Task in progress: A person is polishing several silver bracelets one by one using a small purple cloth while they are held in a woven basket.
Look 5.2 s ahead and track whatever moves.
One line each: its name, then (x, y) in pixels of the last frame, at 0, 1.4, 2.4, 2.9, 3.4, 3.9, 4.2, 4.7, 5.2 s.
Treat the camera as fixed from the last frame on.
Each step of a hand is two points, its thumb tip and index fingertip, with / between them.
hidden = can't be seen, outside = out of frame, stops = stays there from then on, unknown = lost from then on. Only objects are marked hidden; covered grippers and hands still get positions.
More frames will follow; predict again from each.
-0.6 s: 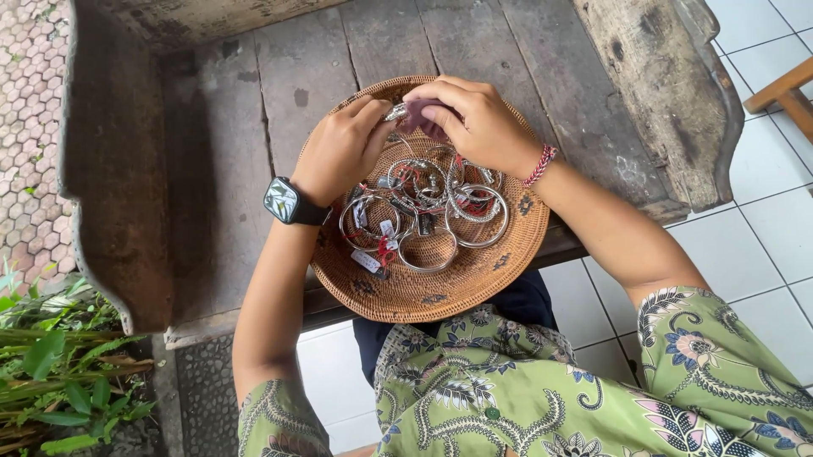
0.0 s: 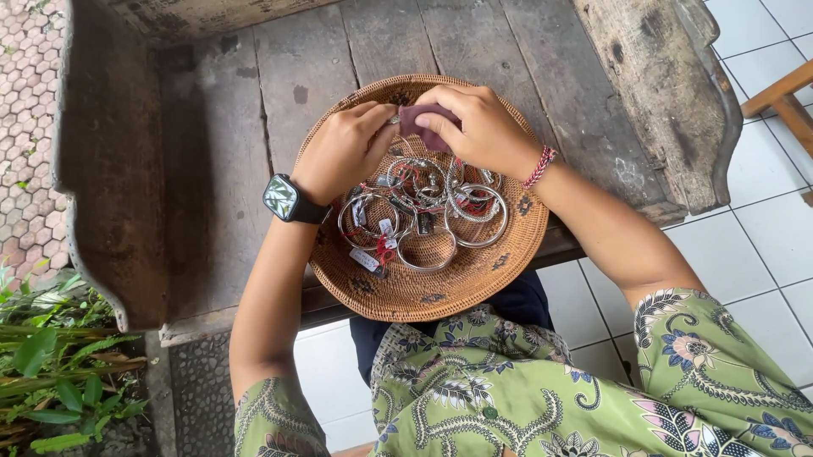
left hand: (396, 126)/(397, 119) (387, 122)/(388, 112) (392, 122)/(381, 124) (396, 127)/(379, 135) (397, 127)/(381, 140) (393, 133)/(382, 136) stops
right hand: (420, 118)/(415, 114) (416, 108)/(408, 113) (416, 120)/(414, 117) (406, 122)/(426, 139) (405, 120)/(429, 143) (413, 115)/(416, 126) (414, 110)/(409, 116) stops

